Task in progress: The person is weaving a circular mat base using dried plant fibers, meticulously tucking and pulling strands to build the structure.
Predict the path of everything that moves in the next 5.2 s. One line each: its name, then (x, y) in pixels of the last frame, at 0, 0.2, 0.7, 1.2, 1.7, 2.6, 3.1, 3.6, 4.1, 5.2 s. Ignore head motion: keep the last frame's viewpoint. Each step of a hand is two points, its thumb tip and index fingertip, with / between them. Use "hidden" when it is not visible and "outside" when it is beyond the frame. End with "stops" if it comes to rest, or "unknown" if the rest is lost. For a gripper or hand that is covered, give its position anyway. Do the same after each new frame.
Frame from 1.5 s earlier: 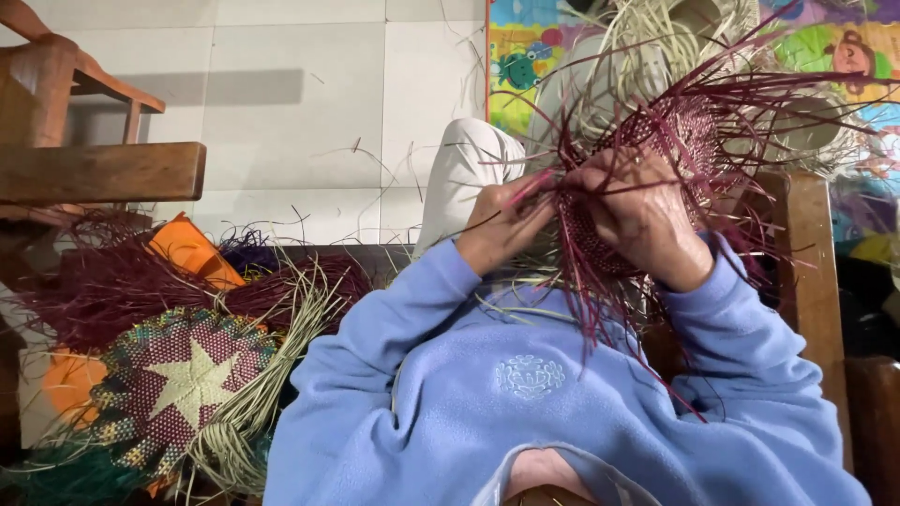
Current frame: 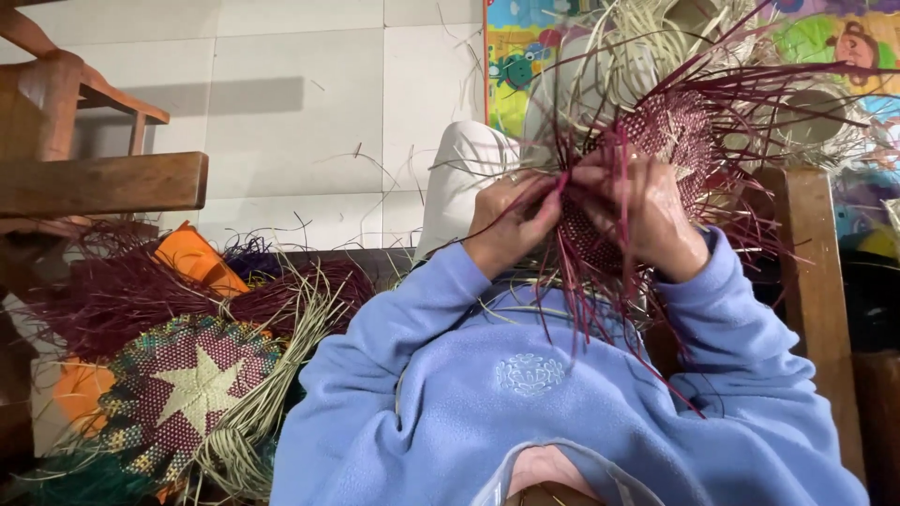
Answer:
maroon and cream star-patterned mat with loose fibers: (647, 177) (647, 179) (645, 178) (642, 178) (629, 180) (639, 176) (635, 177) (632, 186) (632, 199) (632, 177)
right hand: (581, 200)/(573, 171) (578, 214)/(568, 195) (580, 197)/(571, 177) (573, 206)/(571, 187) (589, 296)/(557, 302) (577, 189)/(573, 178) (573, 202)/(569, 185) (472, 282)/(471, 276) (478, 316)/(473, 319) (558, 181)/(560, 179)

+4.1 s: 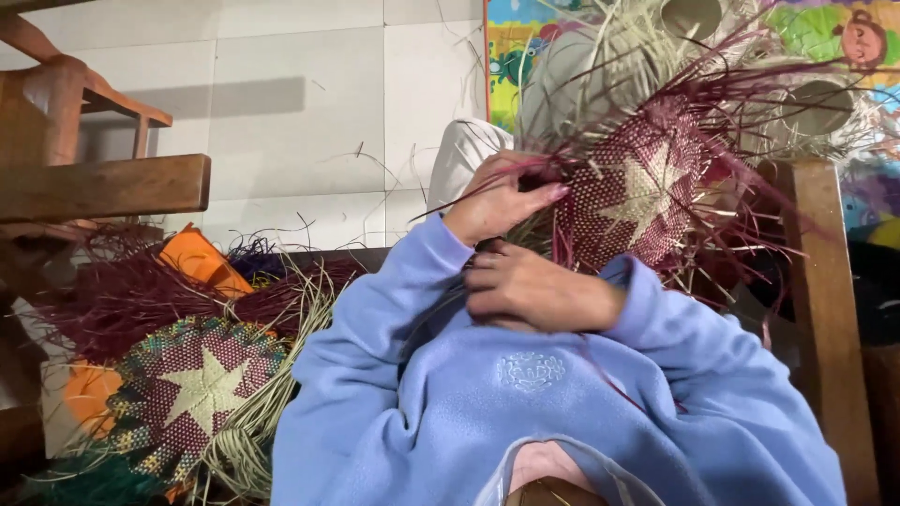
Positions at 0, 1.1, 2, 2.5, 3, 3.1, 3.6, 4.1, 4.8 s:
maroon and cream star-patterned mat with loose fibers: (633, 194) (633, 172) (629, 168) (635, 169) (634, 168) (633, 169) (631, 167) (628, 169) (638, 169)
left hand: (572, 190)/(564, 179) (548, 193)/(546, 189) (548, 182)/(551, 180) (548, 184)/(545, 174) (548, 177)/(548, 171) (551, 181)/(548, 172) (555, 183)/(555, 169) (560, 177)/(553, 164) (554, 183)/(544, 170)
right hand: (479, 314)/(474, 316) (558, 176)/(560, 175) (574, 182)/(580, 198) (565, 178)/(562, 171) (574, 193)/(561, 178) (571, 179)/(557, 162) (564, 178)/(565, 159) (568, 260)/(562, 263) (570, 185)/(578, 180)

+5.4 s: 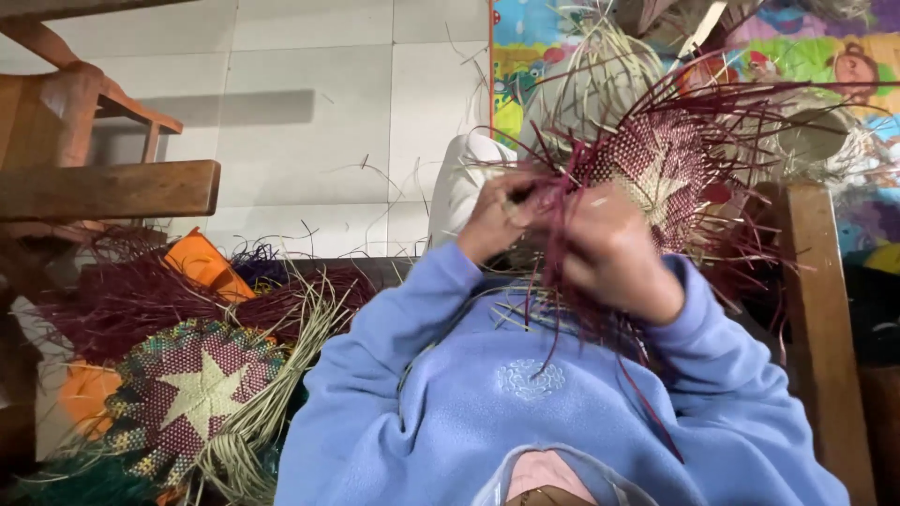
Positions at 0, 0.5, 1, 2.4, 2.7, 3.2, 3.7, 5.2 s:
right hand: (541, 245)/(551, 243) (569, 249)/(543, 232) (568, 217)/(557, 194) (571, 185)/(566, 184) (571, 178)/(570, 170) (563, 186)/(561, 174) (573, 206)/(566, 204) (583, 198)/(572, 183)

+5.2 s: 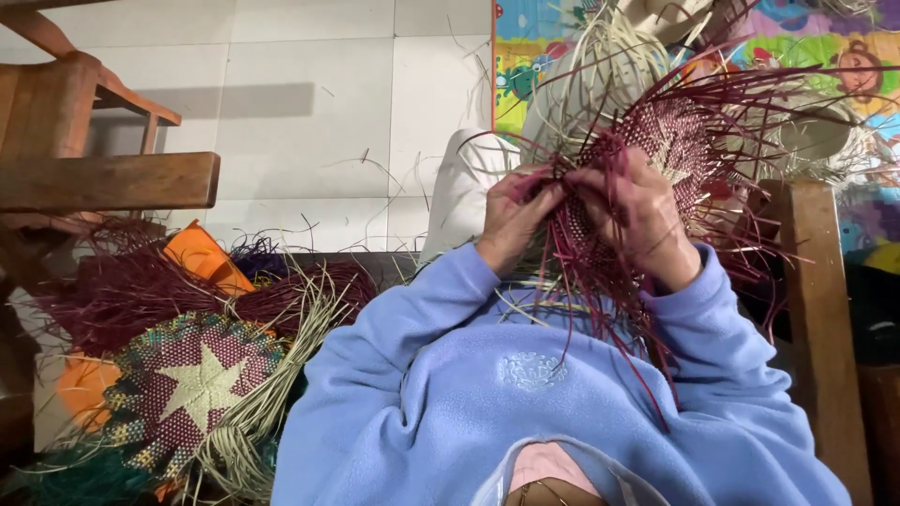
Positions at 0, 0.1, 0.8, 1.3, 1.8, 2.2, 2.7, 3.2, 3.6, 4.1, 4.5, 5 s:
left hand: (563, 179)/(555, 174) (567, 182)/(559, 173) (565, 180)/(560, 182) (557, 187)/(550, 171) (557, 191)/(558, 183) (557, 176)/(561, 169) (563, 173)/(567, 173) (571, 184)/(562, 180) (564, 176)/(565, 167) (565, 180)/(562, 173) (581, 186)/(573, 177) (568, 181)/(565, 171)
right hand: (588, 197)/(577, 181) (580, 189)/(569, 172) (529, 243)/(515, 232) (588, 200)/(574, 182) (580, 180)/(578, 174) (581, 183)/(572, 167) (569, 207)/(563, 176) (575, 173)/(578, 161) (575, 177)/(578, 168) (581, 198)/(573, 194) (579, 176)/(579, 170) (579, 171)/(582, 170)

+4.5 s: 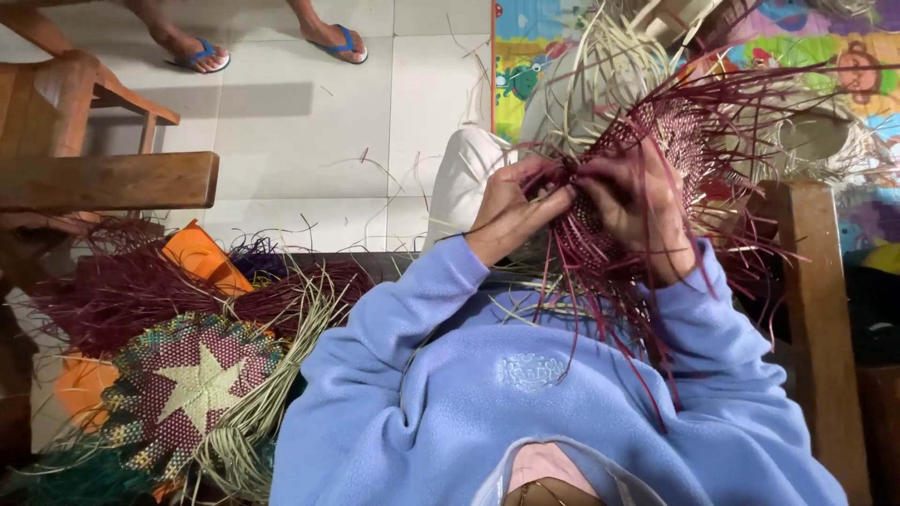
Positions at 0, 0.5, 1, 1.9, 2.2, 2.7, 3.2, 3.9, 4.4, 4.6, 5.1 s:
maroon and cream star-patterned mat with loose fibers: (636, 183) (637, 187) (638, 186) (639, 188) (638, 187) (638, 188) (633, 188) (633, 187) (630, 187) (630, 186) (616, 193)
left hand: (583, 187)/(575, 178) (570, 181)/(566, 171) (564, 182)/(566, 167) (571, 188)/(561, 172) (570, 179)/(574, 166) (568, 184)/(556, 175) (551, 180)/(545, 184) (555, 186)/(553, 180) (552, 179)/(558, 184) (557, 185)/(550, 188) (543, 193)/(536, 193)
right hand: (581, 177)/(581, 170) (581, 172)/(584, 171) (578, 187)/(576, 172) (585, 184)/(576, 172) (581, 190)/(575, 181) (546, 260)/(541, 241) (575, 207)/(578, 187) (562, 171)/(573, 172) (569, 203)/(574, 186) (566, 175)/(569, 170) (554, 185)/(561, 178)

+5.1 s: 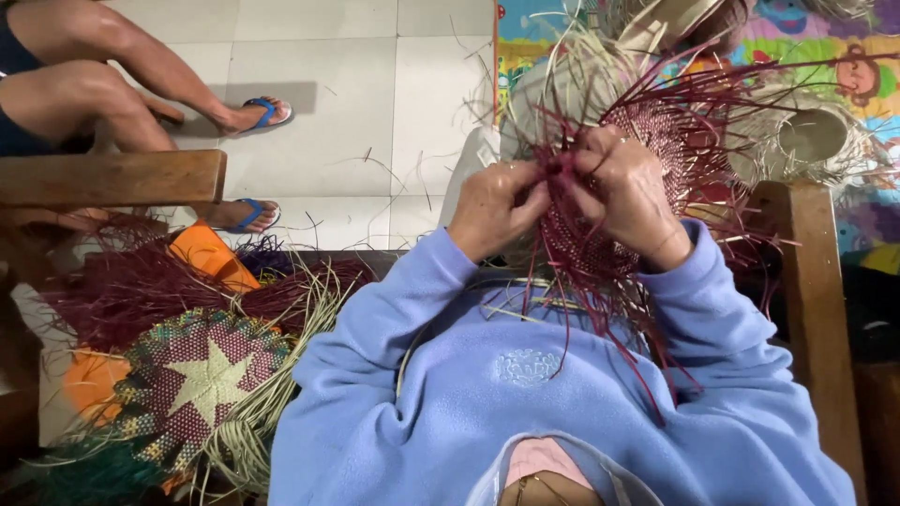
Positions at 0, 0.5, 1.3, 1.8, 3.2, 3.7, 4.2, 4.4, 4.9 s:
maroon and cream star-patterned mat with loose fibers: (620, 188) (621, 191) (606, 185) (609, 187) (595, 194) (596, 186) stops
left hand: (549, 189)/(542, 188) (551, 185)/(552, 176) (539, 180)/(540, 169) (546, 173)/(538, 157) (523, 184)/(520, 171) (525, 175)/(521, 179) (526, 182)/(518, 188) (527, 185)/(521, 186) (533, 182)/(533, 172)
right hand: (559, 180)/(567, 173) (572, 198)/(567, 181) (553, 182)/(553, 165) (561, 190)/(553, 168) (608, 188)/(564, 161) (551, 206)/(543, 178) (541, 177)/(545, 177) (536, 180)/(545, 172) (537, 169)/(542, 168)

